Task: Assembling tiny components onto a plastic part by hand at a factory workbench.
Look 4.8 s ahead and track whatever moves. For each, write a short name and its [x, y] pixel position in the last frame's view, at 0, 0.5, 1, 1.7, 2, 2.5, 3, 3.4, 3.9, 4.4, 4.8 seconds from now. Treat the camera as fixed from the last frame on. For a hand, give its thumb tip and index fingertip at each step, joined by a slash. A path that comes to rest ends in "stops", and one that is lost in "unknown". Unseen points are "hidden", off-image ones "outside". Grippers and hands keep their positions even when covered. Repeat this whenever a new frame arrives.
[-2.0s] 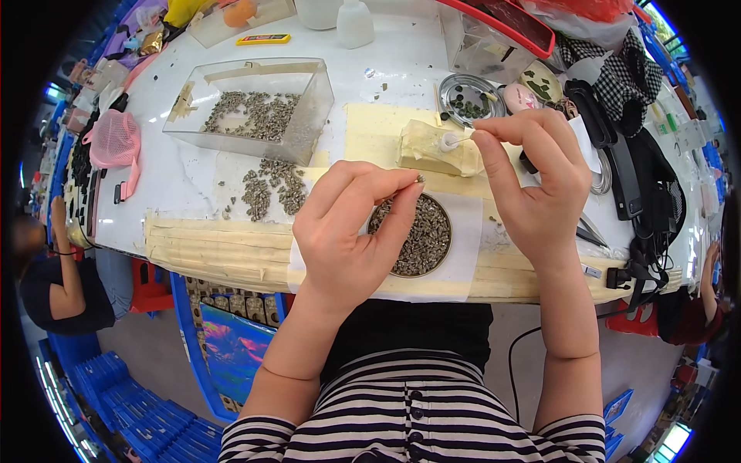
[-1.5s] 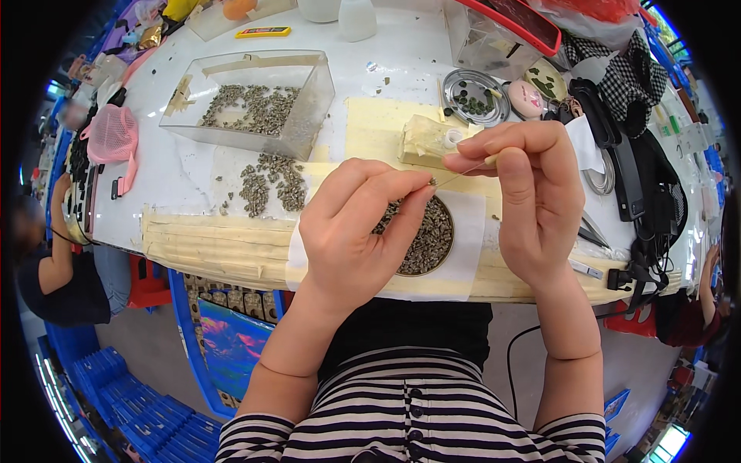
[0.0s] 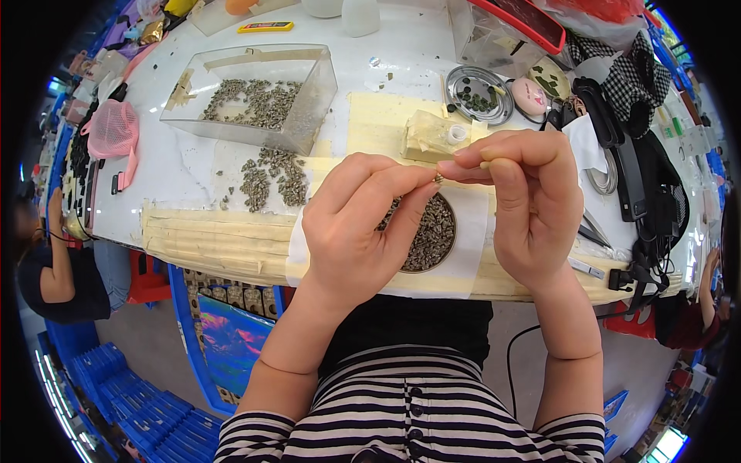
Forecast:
tiny grey metallic part: [438, 178] [436, 178] [430, 180] [425, 177] [435, 185] [420, 174] [429, 186] [431, 183] [419, 183] [430, 179] [426, 178]
needle applicator with yellowish handle: [484, 164] [520, 132] [471, 135] stops
left hand: [421, 182]/[423, 170] [423, 185]/[423, 172] [410, 186]/[415, 173] [406, 183]/[411, 169] [411, 192]/[418, 179] [408, 188]/[410, 173] [412, 191]/[418, 179] [413, 193]/[418, 181] [409, 186]/[411, 178] stops
right hand: [486, 156]/[485, 150] [516, 126]/[518, 125] [469, 158]/[473, 147] [437, 194]/[440, 179] [428, 207]/[427, 187] [431, 200]/[430, 173] [432, 197]/[436, 178] [435, 197]/[426, 171] [430, 196]/[428, 175] stops

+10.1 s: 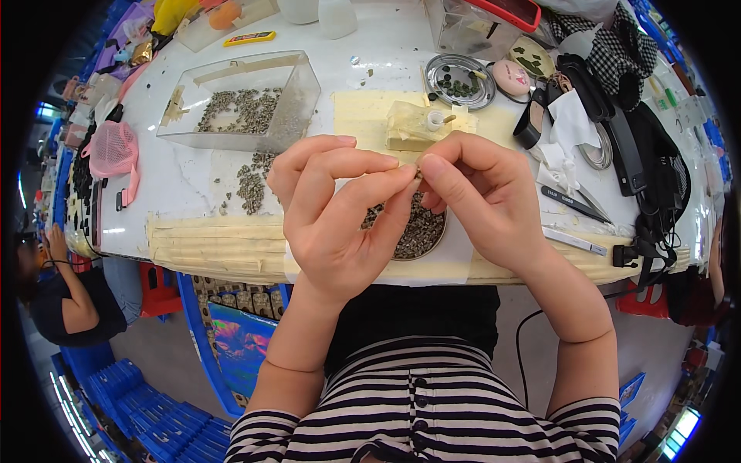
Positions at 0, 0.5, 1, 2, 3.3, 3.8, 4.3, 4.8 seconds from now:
left hand: [400, 181]/[402, 175] [400, 184]/[404, 176] [397, 178]/[398, 172] [398, 186]/[402, 177] [402, 182]/[397, 171] [416, 190]/[406, 179] [414, 192]/[406, 179] [410, 190]/[402, 177]
right hand: [421, 169]/[416, 178] [424, 168]/[419, 182] [434, 164]/[431, 171] [415, 175]/[418, 172] [457, 131]/[465, 135] [423, 180]/[432, 179] [427, 175]/[429, 182] [447, 158]/[443, 155]

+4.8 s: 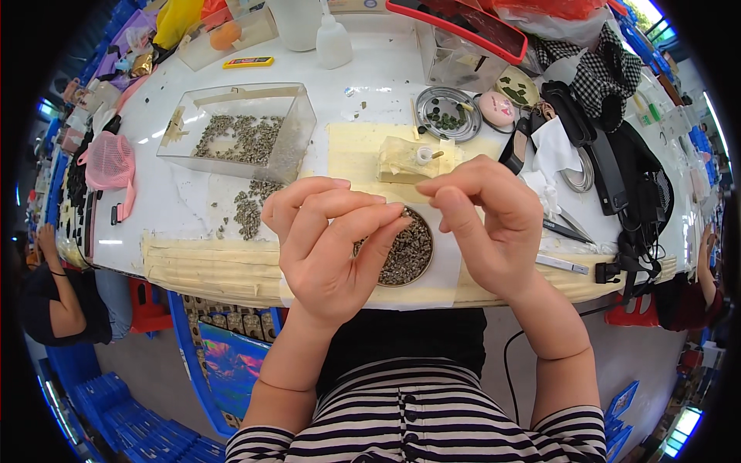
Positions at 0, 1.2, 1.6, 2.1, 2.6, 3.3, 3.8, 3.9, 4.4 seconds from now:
tiny grey metallic part: [405, 212] [409, 213] [409, 213] [410, 212] [403, 211] [400, 220] [400, 220] [397, 220] [388, 209]
needle applicator with yellowish handle: [437, 154] [461, 191] [457, 190] [458, 189] [427, 144] [439, 154] stops
left hand: [399, 220]/[392, 210] [402, 220]/[394, 212] [403, 221]/[396, 213] [402, 220]/[394, 212] [401, 218]/[392, 210] [395, 229]/[392, 218] [392, 227]/[393, 217] [392, 229]/[393, 219] [381, 218]/[378, 211]
right hand: [434, 192]/[430, 188] [458, 185]/[467, 179] [454, 186]/[464, 180] [457, 184]/[465, 177] [437, 146]/[452, 142] [406, 222]/[418, 216] [405, 220]/[418, 221] [405, 220]/[415, 221] [401, 227]/[396, 199]

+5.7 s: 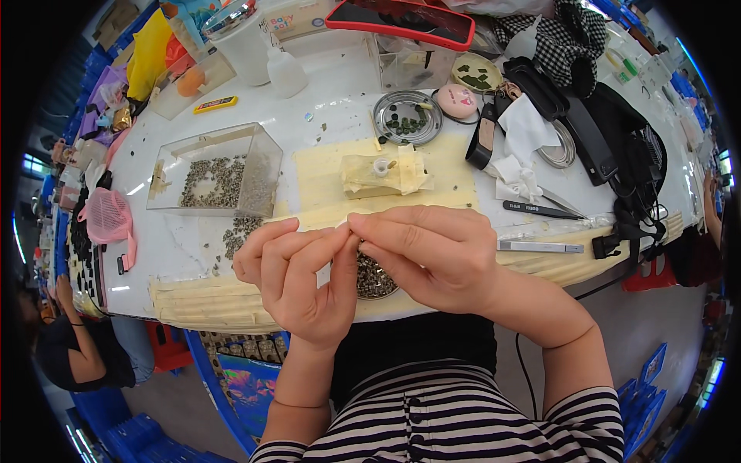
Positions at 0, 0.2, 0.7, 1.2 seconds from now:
tiny grey metallic part: [353, 231] [362, 236] [369, 239] [369, 247]
left hand: [351, 234]/[344, 230] [358, 240]/[353, 231] [357, 242]/[357, 236] [360, 248]/[360, 242]
right hand: [369, 252]/[354, 220] [370, 251]/[356, 233] [368, 241]/[366, 239] [369, 245]/[371, 244]

